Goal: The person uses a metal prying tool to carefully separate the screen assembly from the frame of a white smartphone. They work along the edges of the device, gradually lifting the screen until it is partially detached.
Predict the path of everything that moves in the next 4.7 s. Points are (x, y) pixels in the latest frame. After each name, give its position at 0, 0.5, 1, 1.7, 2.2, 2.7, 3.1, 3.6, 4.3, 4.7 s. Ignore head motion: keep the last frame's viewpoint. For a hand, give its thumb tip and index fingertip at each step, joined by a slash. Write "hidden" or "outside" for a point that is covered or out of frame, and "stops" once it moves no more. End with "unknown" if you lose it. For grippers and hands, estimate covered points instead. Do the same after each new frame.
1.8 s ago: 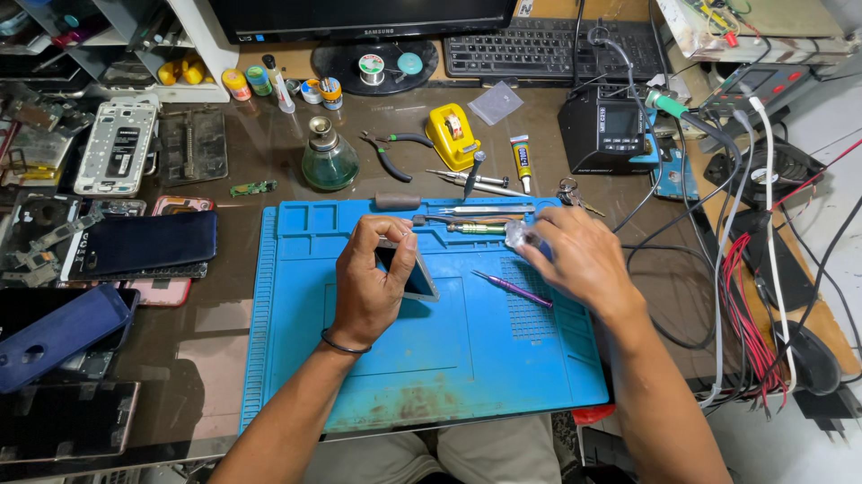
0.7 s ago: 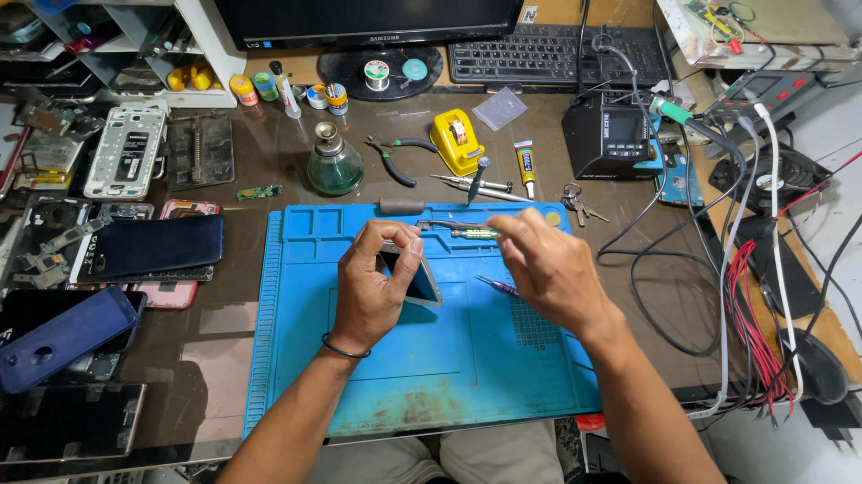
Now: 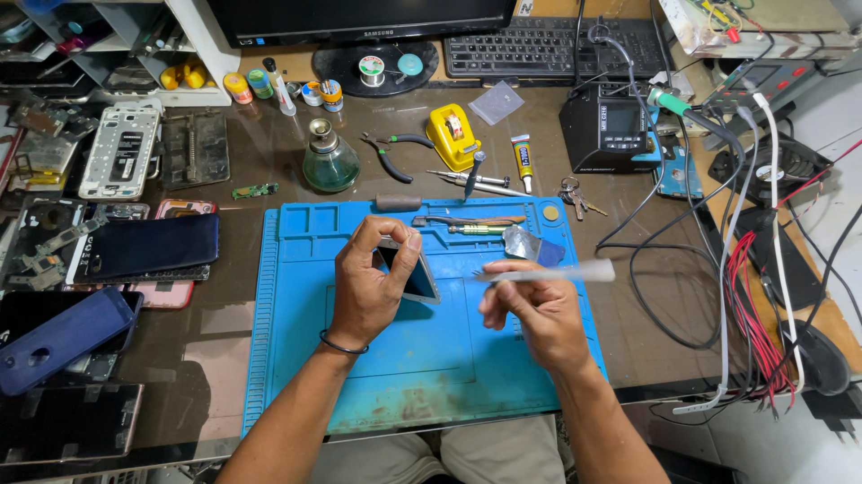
metal tweezers (prying tool): (545, 273) (486, 315) (466, 331) (491, 317) (478, 331) (486, 333) (488, 332) (488, 333) (482, 335) (505, 312)
left hand: (415, 235)/(405, 244) (423, 238)/(407, 247) (417, 235)/(403, 245) (419, 236)/(403, 248) (425, 236)/(409, 246) stops
right hand: (503, 285)/(487, 267) (443, 285)/(443, 271) (432, 288)/(420, 280) (446, 291)/(437, 277) (442, 298)/(433, 286) (451, 300)/(441, 291) (451, 300)/(443, 293) (452, 301)/(445, 294) (449, 306)/(436, 297) (458, 294)/(454, 286)

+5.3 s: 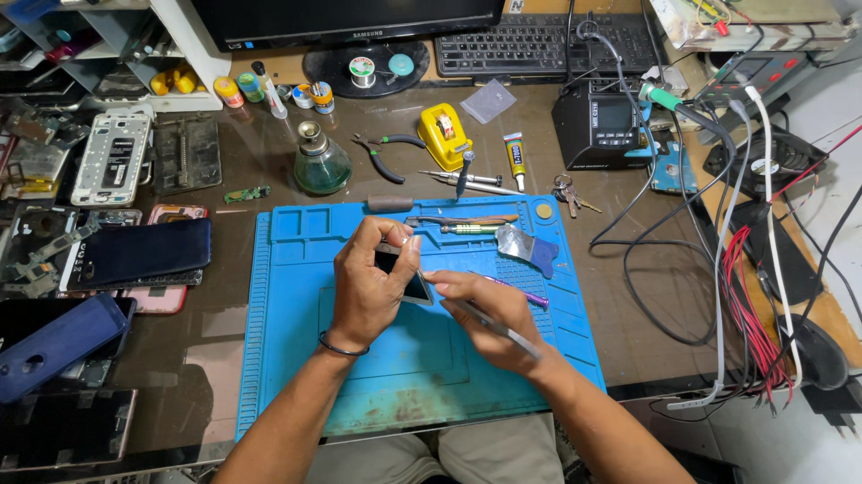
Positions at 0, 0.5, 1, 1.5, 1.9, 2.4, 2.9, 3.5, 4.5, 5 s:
white smartphone: (407, 273) (405, 274) (397, 272) (414, 285) (435, 290) (438, 277) (451, 284) (450, 282) (457, 290) (458, 294)
metal tweezers (prying tool): (489, 321) (491, 324) (473, 339) (519, 314) (520, 315) (534, 311) (542, 301) (537, 309) (542, 305) (547, 311)
left hand: (416, 236)/(396, 250) (430, 254)/(402, 256) (412, 243)/(384, 253) (446, 275)/(421, 285) (464, 291)/(447, 295) (469, 295)/(436, 246) (467, 305)/(459, 260) (461, 296)/(456, 253) (466, 303)/(468, 262) (470, 313)/(478, 276)
right hand: (442, 299)/(435, 289) (445, 301)/(442, 296) (434, 311)/(427, 306) (481, 285)/(450, 277) (456, 292)/(449, 286) (475, 287)/(470, 290) (485, 288)/(478, 285) (480, 295)/(479, 285) (486, 284)/(482, 283) (491, 291)/(483, 284)

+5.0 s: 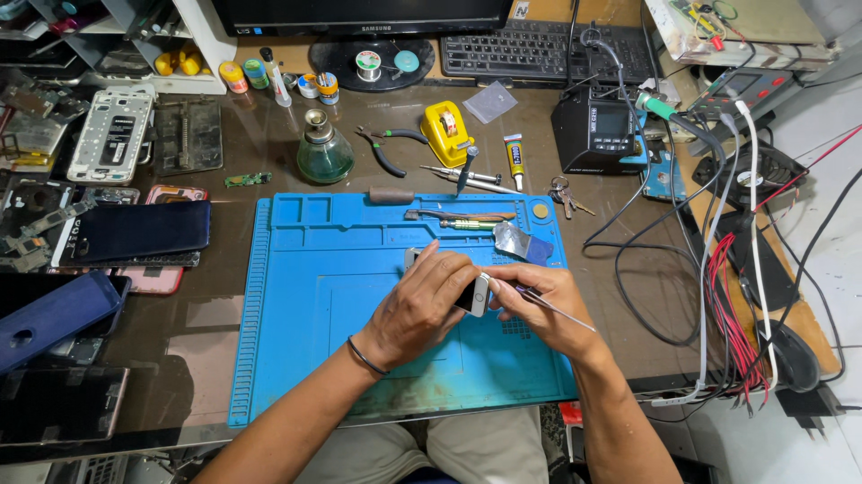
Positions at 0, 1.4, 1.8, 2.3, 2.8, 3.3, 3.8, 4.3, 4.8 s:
white smartphone: (458, 285) (418, 258) (417, 258) (430, 254) (432, 255) (439, 259) (442, 259) (438, 261) (421, 246)
metal tweezers (prying tool): (544, 304) (494, 335) (490, 333) (501, 316) (498, 310) (510, 305) (514, 306) (505, 305) (494, 318)
left hand: (468, 305)/(479, 267) (442, 250)/(400, 195) (437, 249)/(394, 206) (453, 289)/(401, 195) (453, 301)/(407, 194) (457, 306)/(422, 205) (450, 308)/(427, 204) (442, 309)/(430, 204) (440, 277)/(393, 200)
right hand: (491, 283)/(483, 277) (437, 308)/(439, 306) (442, 298)/(440, 304) (453, 289)/(452, 294) (455, 281)/(452, 281) (462, 275)/(460, 277) (458, 277)/(459, 278) (454, 274)/(456, 273) (447, 282)/(444, 272)

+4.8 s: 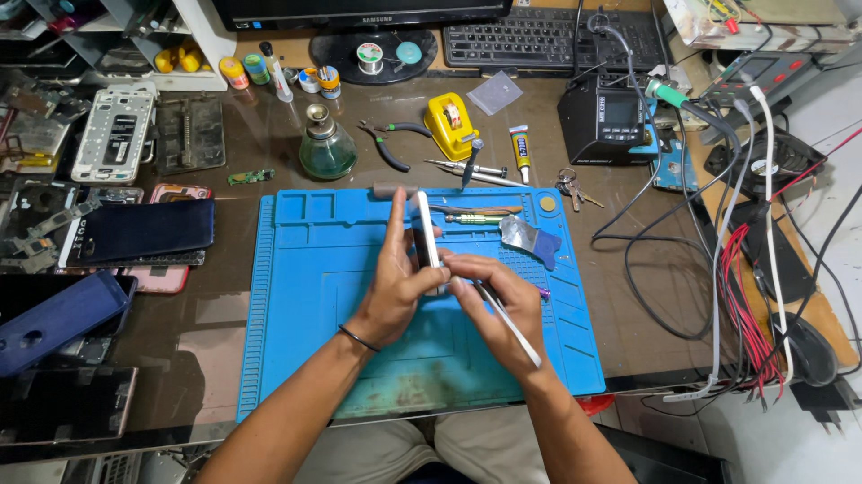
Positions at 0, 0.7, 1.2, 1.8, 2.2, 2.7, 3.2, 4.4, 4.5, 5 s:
white smartphone: (426, 242) (424, 239) (433, 243) (434, 244) (426, 250) (436, 252) (436, 253) (444, 256) (445, 256) (452, 264)
metal tweezers (prying tool): (501, 315) (474, 343) (478, 348) (482, 349) (493, 331) (498, 301) (496, 302) (496, 305) (494, 306) (508, 293)
left hand: (445, 274)/(397, 195) (449, 264)/(395, 194) (454, 294)/(404, 195) (449, 297)/(405, 193) (449, 291)/(404, 176) (447, 301)/(425, 190) (447, 300)/(423, 190) (444, 310)/(438, 199) (445, 310)/(439, 199) (448, 317)/(450, 202)
right hand: (452, 279)/(450, 268) (444, 291)/(450, 275) (455, 296)/(458, 286) (457, 298)/(459, 291) (459, 292)/(447, 279) (451, 279)/(449, 259) (452, 276)/(450, 260) (454, 259)/(450, 259) (456, 260)/(451, 259) (465, 245)/(458, 272)

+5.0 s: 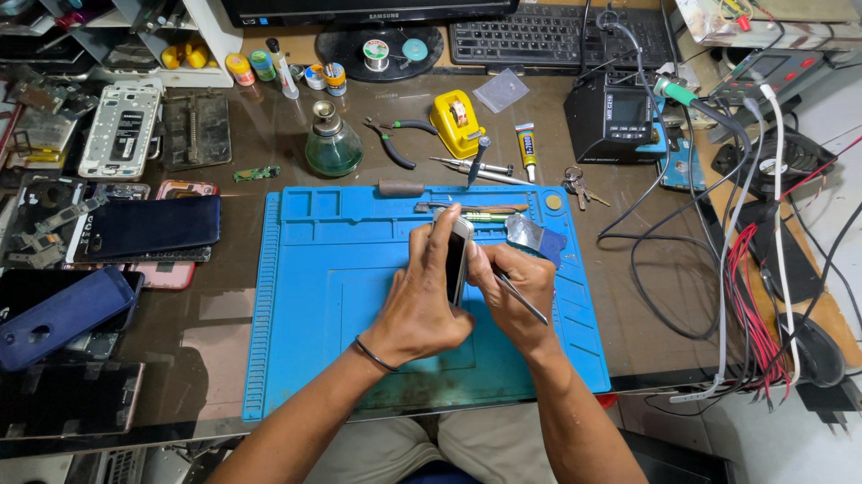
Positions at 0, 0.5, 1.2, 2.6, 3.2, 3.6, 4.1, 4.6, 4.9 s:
white smartphone: (458, 262) (447, 253) (454, 258) (448, 253) (453, 257) (454, 259) (454, 256) (427, 244) (422, 246)
metal tweezers (prying tool): (515, 292) (501, 301) (516, 291) (497, 303) (514, 297) (503, 299) (510, 288) (558, 221) (507, 210)
left hand: (454, 316)/(457, 200) (452, 301)/(438, 190) (451, 309)/(452, 196) (453, 295)/(446, 194) (447, 309)/(454, 201) (451, 310)/(459, 204) (449, 310)/(456, 200) (441, 291)/(410, 192) (432, 277)/(404, 196)
right hand: (471, 243)/(464, 270) (455, 262)/(454, 250) (459, 262)/(458, 263) (456, 262)/(457, 253) (457, 259)/(457, 263) (462, 254)/(461, 267) (462, 244)/(459, 257) (549, 231)/(552, 228) (522, 223)/(527, 211)

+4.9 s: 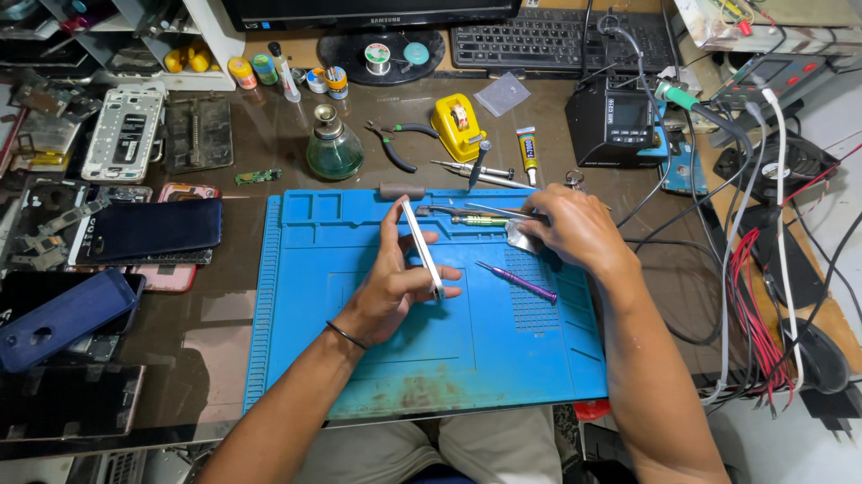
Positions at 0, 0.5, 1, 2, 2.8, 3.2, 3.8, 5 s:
white smartphone: (423, 249) (421, 243) (439, 290) (431, 286) (426, 291) (429, 280) (421, 278) (415, 271)
metal tweezers (prying tool): (508, 212) (502, 214) (502, 214) (502, 214) (502, 214) (502, 214) (502, 214) (536, 283)
left hand: (433, 280)/(405, 199) (447, 264)/(394, 195) (447, 338)/(434, 233) (449, 316)/(449, 261) (440, 318)/(448, 263) (442, 304)/(445, 252) (423, 313)/(431, 236) (424, 310)/(419, 219)
right hand: (523, 226)/(528, 214) (440, 293)/(443, 230) (467, 312)/(457, 257) (462, 315)/(460, 265) (457, 320)/(450, 286) (459, 308)/(460, 276) (504, 236)/(502, 215) (511, 284)/(528, 275)

